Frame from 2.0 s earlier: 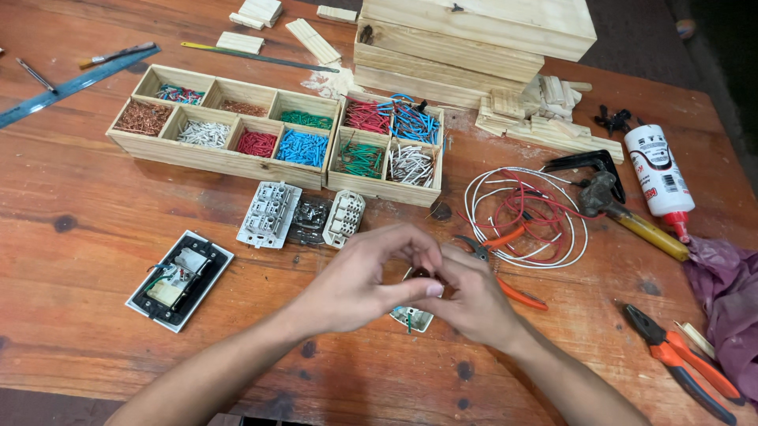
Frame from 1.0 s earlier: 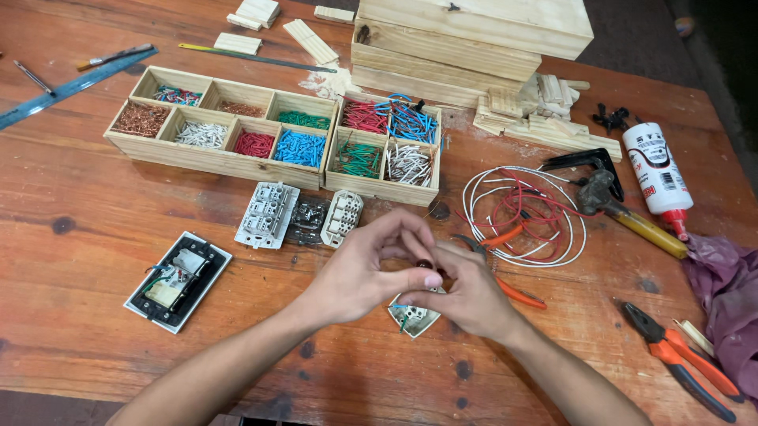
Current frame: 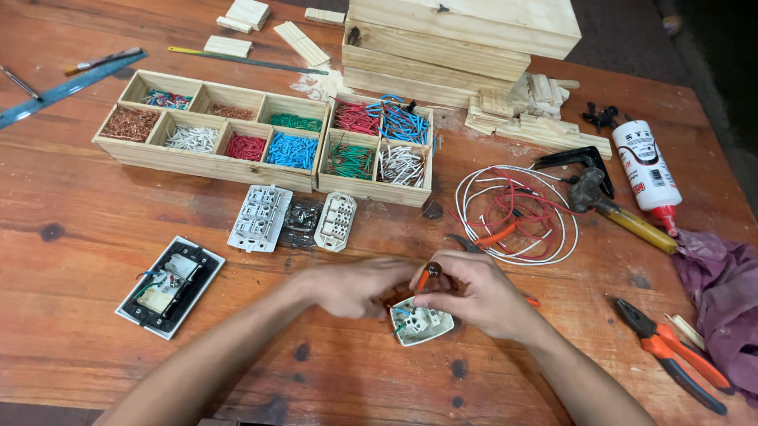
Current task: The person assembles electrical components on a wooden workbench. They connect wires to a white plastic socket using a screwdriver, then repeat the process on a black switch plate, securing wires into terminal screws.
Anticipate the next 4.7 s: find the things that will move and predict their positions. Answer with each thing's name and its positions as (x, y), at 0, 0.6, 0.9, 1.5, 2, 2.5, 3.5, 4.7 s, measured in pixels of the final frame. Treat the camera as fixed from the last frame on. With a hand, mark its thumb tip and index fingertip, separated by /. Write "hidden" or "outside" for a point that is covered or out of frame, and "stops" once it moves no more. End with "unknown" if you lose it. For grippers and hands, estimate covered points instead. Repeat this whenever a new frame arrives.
white plastic socket box: (420, 319) (411, 302) (405, 296) (405, 286) (404, 285) (403, 284) (390, 257) (395, 265)
orange-handled screwdriver: (424, 280) (443, 288) (428, 294) (434, 286) (431, 280) (427, 269) (430, 286) (430, 284)
short blue wire: (403, 311) (396, 309) (395, 303) (395, 298) (394, 297) (393, 296) (387, 276) (394, 286)
short green wire: (400, 329) (403, 324) (407, 317) (407, 311) (406, 310) (406, 308) (403, 279) (401, 286)
left hand: (393, 308)/(430, 279) (401, 338)/(419, 271) (402, 330)/(412, 260) (404, 316)/(407, 254) (402, 317)/(406, 252) (401, 316)/(404, 251) (402, 291)/(383, 225) (405, 302)/(392, 236)
right hand: (414, 299)/(427, 294) (442, 304)/(439, 273) (431, 309)/(440, 292) (420, 302)/(453, 277) (421, 293)/(448, 275) (421, 289)/(445, 261) (425, 294)/(445, 293) (401, 307)/(396, 299)

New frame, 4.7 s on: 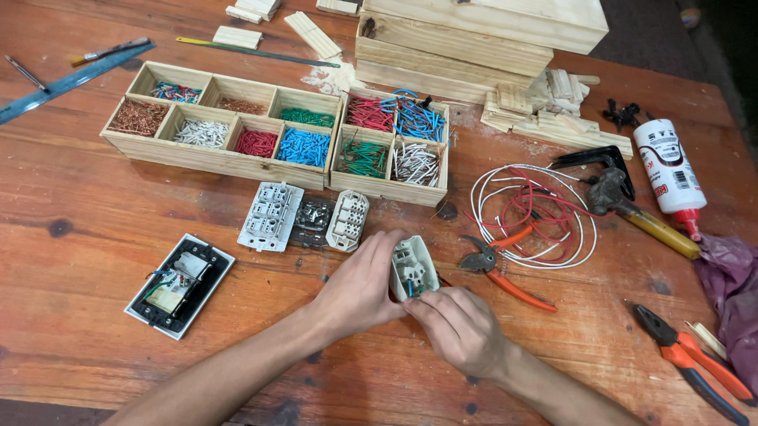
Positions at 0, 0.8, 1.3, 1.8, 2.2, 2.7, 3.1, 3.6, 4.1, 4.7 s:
white plastic socket box: (412, 267) (411, 266) (413, 267) (412, 268) (415, 271) (414, 267) (408, 254) stops
orange-handled screwdriver: (445, 282) (445, 282) (445, 282) (445, 282) (445, 282) (445, 282) (445, 282) (445, 282) (445, 282) (462, 283)
short blue wire: (410, 289) (411, 285) (413, 294) (443, 283) (443, 269) (431, 257) (433, 236) (443, 138) hidden hidden
short green wire: (420, 291) (423, 286) (431, 291) (429, 291) (431, 292) (427, 289) (416, 275) (417, 270) stops
left hand: (419, 303)/(406, 236) (422, 303)/(402, 234) (421, 306)/(402, 233) (428, 307)/(407, 236) (429, 307)/(413, 239) (422, 305)/(414, 233) (418, 291)/(413, 220) (418, 284)/(408, 218) stops
right hand: (416, 310)/(411, 301) (418, 305)/(416, 295) (421, 317)/(419, 305) (454, 299)/(458, 293) (461, 275)/(463, 271) (442, 259)/(443, 248) (445, 240)/(442, 222) (434, 152)/(438, 134) (438, 142)/(439, 127) (459, 288)/(471, 280)

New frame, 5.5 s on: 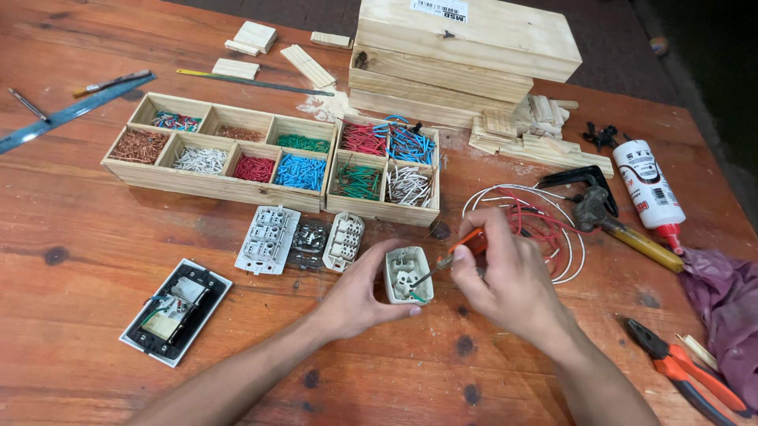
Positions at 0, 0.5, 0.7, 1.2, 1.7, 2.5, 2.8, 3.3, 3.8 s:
orange-handled screwdriver: (456, 252) (444, 254) (443, 252) (443, 250) (443, 251) (438, 247) (441, 250) stops
right hand: (458, 253)/(463, 233) (437, 249)/(442, 239) (440, 251)/(438, 236) (433, 250)/(432, 233) (432, 247)/(437, 231) (431, 250)/(435, 227) (432, 256)/(431, 230) stops

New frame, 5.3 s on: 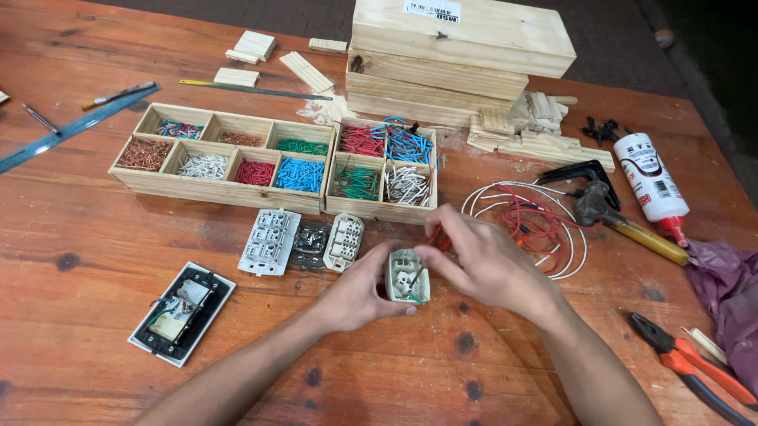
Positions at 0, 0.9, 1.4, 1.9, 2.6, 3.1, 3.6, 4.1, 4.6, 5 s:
white plastic socket box: (407, 277) (407, 277) (397, 263) (400, 267) (402, 264) (402, 266) (399, 262) (396, 258) (399, 267) (400, 266)
orange-handled screwdriver: (435, 245) (438, 254) (444, 277) hidden hidden (421, 286) stops
short green wire: (413, 297) (414, 297) (407, 287) (413, 290) (407, 286) (412, 287) (420, 279) (411, 229) (364, 186) hidden
left hand: (416, 312)/(408, 244) (413, 313)/(406, 246) (407, 299)/(395, 230) (411, 299)/(395, 238) (414, 298)/(396, 237) (415, 298)/(398, 239) (415, 295)/(396, 236) (414, 292)/(393, 228) (413, 302)/(401, 240) (412, 304)/(401, 238)
right hand: (427, 255)/(427, 229) (436, 260)/(430, 236) (445, 288)/(449, 276) (411, 298)/(417, 287) (415, 294)/(416, 290) (417, 294)/(419, 291) (427, 287)/(425, 278) (426, 232)/(419, 225) (374, 191)/(375, 188) (415, 202)/(409, 201)

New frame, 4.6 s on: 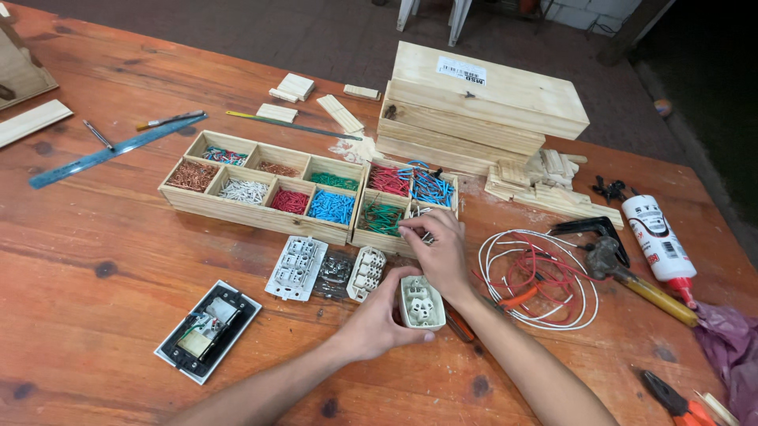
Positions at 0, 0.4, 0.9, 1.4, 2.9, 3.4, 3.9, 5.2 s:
white plastic socket box: (422, 303) (423, 302) (427, 326) (408, 293) (400, 283) (390, 274) (390, 274) (382, 283)
small black socket module: (335, 272) (335, 272) (335, 272) (335, 272) (335, 272) (335, 272) (335, 272) (320, 261)
cream oval socket module: (366, 273) (366, 273) (366, 273) (366, 273) (366, 273) (366, 273) (366, 273) (351, 269)
left hand: (433, 339)/(424, 277) (432, 341)/(425, 275) (431, 371)/(432, 291) (390, 321)/(378, 269) (350, 271)/(377, 267) (363, 290)/(383, 272) (362, 287)/(381, 275) (340, 281)/(346, 268)
right hand: (401, 229)/(402, 226) (439, 242)/(433, 241) (433, 361)/(435, 295) (417, 326)/(420, 269) (405, 313)/(412, 254) (392, 306)/(388, 299) (392, 321)/(385, 319) (364, 261)/(361, 239)

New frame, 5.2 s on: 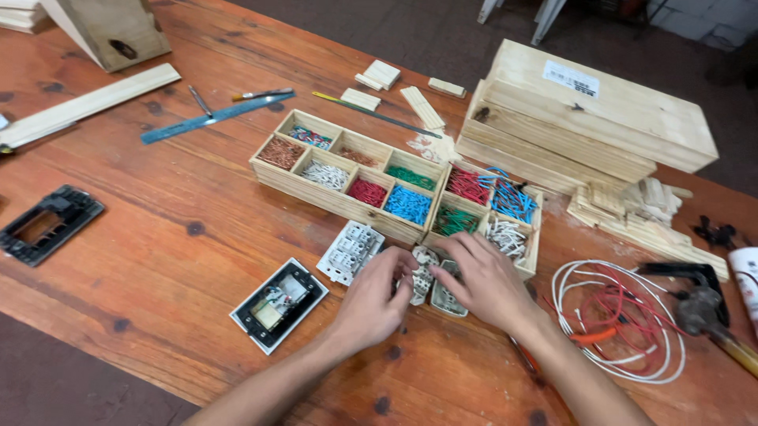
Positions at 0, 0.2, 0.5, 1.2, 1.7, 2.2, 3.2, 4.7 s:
white plastic socket box: (449, 291) (451, 286) (440, 281) (420, 272) stops
orange-handled screwdriver: (525, 354) (525, 354) (525, 354) (525, 354) (525, 354) (525, 354) (539, 361) (572, 391)
black switch plate with white rim: (280, 305) (280, 305) (280, 305) (280, 305) (278, 306) (318, 314) (465, 333) (456, 341)
white rectangular switch module: (351, 252) (350, 253) (342, 247) (322, 242) stops
small black socket module: (388, 256) (388, 255) (380, 253) (358, 251) stops
cream oval socket module: (422, 272) (422, 270) (412, 266) (386, 262) stops
left hand: (408, 281)/(415, 269) (424, 312)/(424, 290) (412, 307)/(409, 282) (382, 336)/(378, 309) (270, 348)/(251, 331) (320, 341)/(292, 306) (478, 353)/(489, 311) (463, 361)/(471, 345)
right hand: (434, 265)/(434, 242) (461, 311)/(467, 259) (444, 311)/(448, 260) (419, 325)/(428, 292) (344, 378)/(342, 349) (365, 358)/(367, 309) (516, 337)/(516, 310) (534, 375)/(527, 372)

